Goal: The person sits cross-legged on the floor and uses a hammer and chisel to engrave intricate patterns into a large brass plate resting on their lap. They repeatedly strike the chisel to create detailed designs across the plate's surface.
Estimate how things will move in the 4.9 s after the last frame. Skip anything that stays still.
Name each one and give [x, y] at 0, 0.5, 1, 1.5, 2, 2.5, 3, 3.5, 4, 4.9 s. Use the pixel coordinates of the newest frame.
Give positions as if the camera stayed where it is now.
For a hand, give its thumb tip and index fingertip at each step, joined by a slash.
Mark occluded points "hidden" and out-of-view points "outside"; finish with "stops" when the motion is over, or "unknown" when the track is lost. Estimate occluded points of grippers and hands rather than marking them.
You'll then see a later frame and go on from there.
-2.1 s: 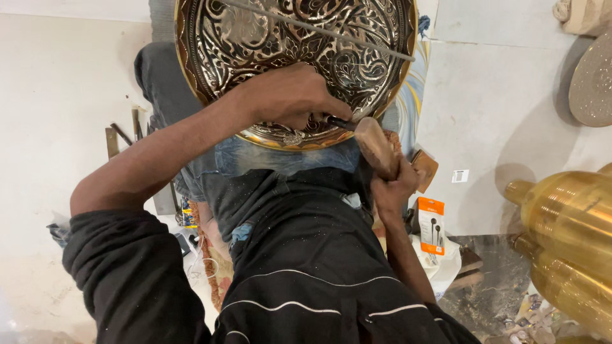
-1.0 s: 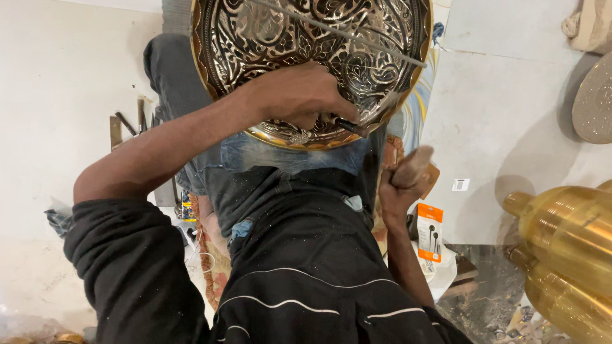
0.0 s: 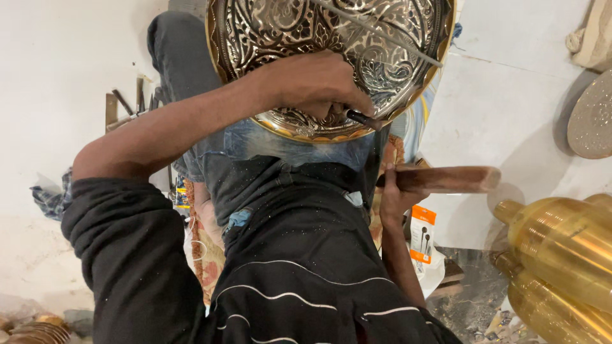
wooden mallet stick: [440, 180] [409, 171] [378, 157] [403, 180] [416, 163] [407, 156] [423, 138] [407, 145] [416, 151] [407, 143]
dark metal chisel: [361, 118] [336, 124] [329, 131] [332, 139] [363, 102] [352, 116] [384, 106] [382, 112] [374, 112] [384, 114]
left hand: [332, 108]/[371, 114] [309, 114]/[347, 122] [304, 120]/[335, 125] [305, 126]/[337, 134] [334, 117]/[373, 92] [322, 103]/[339, 104] [361, 93]/[379, 100] [362, 98]/[384, 108] [352, 96]/[377, 109] [367, 93]/[391, 110]
right hand: [390, 166]/[394, 176] [374, 171]/[385, 171] [363, 178]/[374, 180] [366, 180]/[380, 181] [359, 173]/[367, 172] [367, 167]/[376, 165] [399, 143]/[411, 148] [400, 133]/[410, 137] [392, 133]/[402, 139] [403, 132]/[410, 137]

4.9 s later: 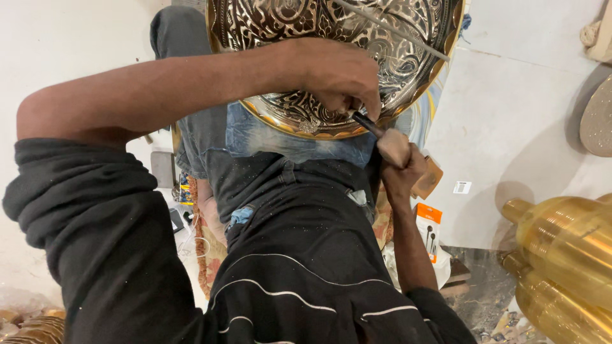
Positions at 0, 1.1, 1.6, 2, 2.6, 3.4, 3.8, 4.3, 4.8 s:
wooden mallet stick: [395, 150] [399, 149] [406, 154] [419, 153] [417, 153] [456, 188] [426, 149] [402, 152] [407, 169]
dark metal chisel: [366, 123] [369, 123] [367, 121] [380, 118] [381, 122] [381, 122] [382, 123] [372, 127] [363, 126]
left hand: [349, 103]/[373, 120] [349, 103]/[371, 118] [346, 102]/[373, 115] [354, 104]/[380, 114] [356, 102]/[382, 118] [363, 102]/[385, 117] [358, 103]/[387, 118] [348, 105]/[365, 116] [340, 108]/[366, 124]
right hand: [391, 138]/[397, 143] [391, 150]/[401, 147] [395, 145]/[403, 148] [387, 145]/[395, 149] [408, 150]/[420, 147] [407, 142]/[419, 146] [400, 151]/[415, 152] [383, 147]/[393, 154] [388, 143]/[397, 150]

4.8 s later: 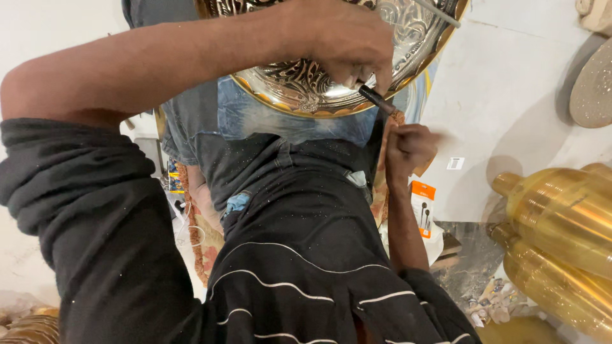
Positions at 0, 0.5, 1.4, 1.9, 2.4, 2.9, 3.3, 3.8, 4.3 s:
wooden mallet stick: [419, 143] [435, 150] [456, 157] [475, 160] [481, 170] [436, 134] [488, 140] [490, 114] [556, 97]
dark metal chisel: [374, 97] [386, 97] [402, 103] [411, 103] [417, 106] [418, 101] [463, 52] [479, 89] [493, 102]
left hand: [348, 78]/[378, 95] [360, 79]/[393, 96] [377, 78]/[389, 86] [384, 78]/[410, 95] [394, 79]/[422, 97] [398, 76]/[432, 95] [413, 51]/[491, 33] [436, 84]/[495, 81] [430, 95]/[513, 91]
right hand: [397, 117]/[407, 124] [407, 121]/[419, 127] [426, 128]/[435, 134] [425, 133]/[438, 134] [432, 140]/[445, 140] [432, 145]/[439, 152] [411, 145]/[421, 143] [446, 163]/[470, 147] [525, 175]/[548, 150]

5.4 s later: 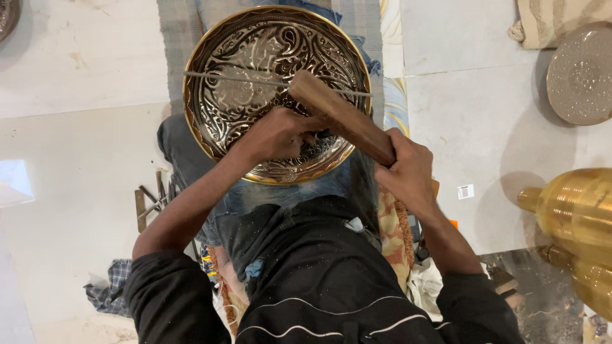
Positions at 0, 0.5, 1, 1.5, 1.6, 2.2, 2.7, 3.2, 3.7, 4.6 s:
wooden mallet stick: [345, 118] [341, 117] [338, 106] [333, 105] [356, 102] [392, 96] [422, 115] [357, 117] [370, 115] [367, 118]
dark metal chisel: [324, 134] [312, 127] [317, 118] [317, 113] stops
left hand: [297, 137]/[330, 126] [299, 128]/[334, 116] [290, 120]/[320, 109] stops
right hand: [374, 161]/[380, 146] [375, 147]/[382, 136] [364, 147]/[369, 133] [361, 131]/[366, 123] [361, 132]/[366, 123] [367, 129]/[375, 124] [361, 133]/[368, 131] [375, 139]/[386, 138] [375, 140]/[382, 132] [380, 137]/[386, 132]

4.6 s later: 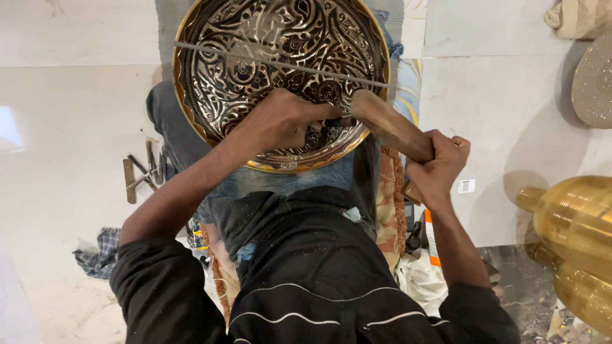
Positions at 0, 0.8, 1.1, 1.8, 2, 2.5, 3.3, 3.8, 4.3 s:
wooden mallet stick: [394, 128] [391, 125] [401, 127] [423, 122] [463, 125] [371, 122] [408, 86] [327, 101] [322, 99]
dark metal chisel: [339, 121] [336, 121] [336, 123] [327, 122] [326, 121] [315, 120] [306, 118] [296, 118] [294, 118]
left hand: [301, 121]/[339, 115] [299, 120]/[336, 111] [301, 121]/[338, 114] [294, 120]/[329, 110] [290, 124]/[325, 111] [286, 124]/[320, 105] [277, 128]/[303, 107] [273, 128]/[296, 105] [272, 129]/[292, 102]
right hand: [407, 153]/[415, 149] [409, 153]/[418, 148] [407, 153]/[418, 157] [406, 148]/[414, 146] [399, 146]/[412, 144] [399, 146]/[412, 145] [371, 134]/[384, 130] [361, 139]/[366, 128] [361, 136]/[366, 125]

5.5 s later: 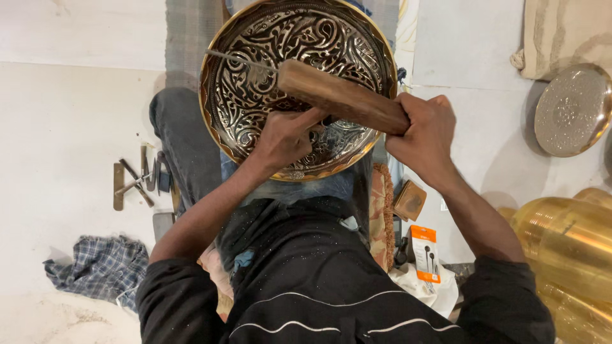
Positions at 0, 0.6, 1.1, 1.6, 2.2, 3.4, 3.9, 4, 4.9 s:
wooden mallet stick: [346, 98] [343, 95] [348, 78] [329, 94] [319, 95] [335, 73] [333, 71] [313, 97] [310, 89]
dark metal chisel: [328, 119] [326, 119] [323, 116] [310, 122] [307, 122] [320, 112] [319, 110] [304, 120] [305, 117]
left hand: [304, 126]/[327, 106] [301, 132]/[321, 107] [297, 129]/[317, 104] [296, 128]/[315, 103] [295, 127]/[311, 100] [297, 126]/[314, 101] [294, 126]/[307, 106] [294, 123]/[306, 109] [292, 126]/[305, 104]
right hand: [390, 131]/[395, 118] [385, 133]/[390, 119] [379, 127]/[384, 113] [382, 122]/[387, 108] [377, 122]/[377, 107] [378, 118]/[380, 103] [375, 113]/[379, 100] [374, 116]/[376, 103] [369, 117]/[373, 103]

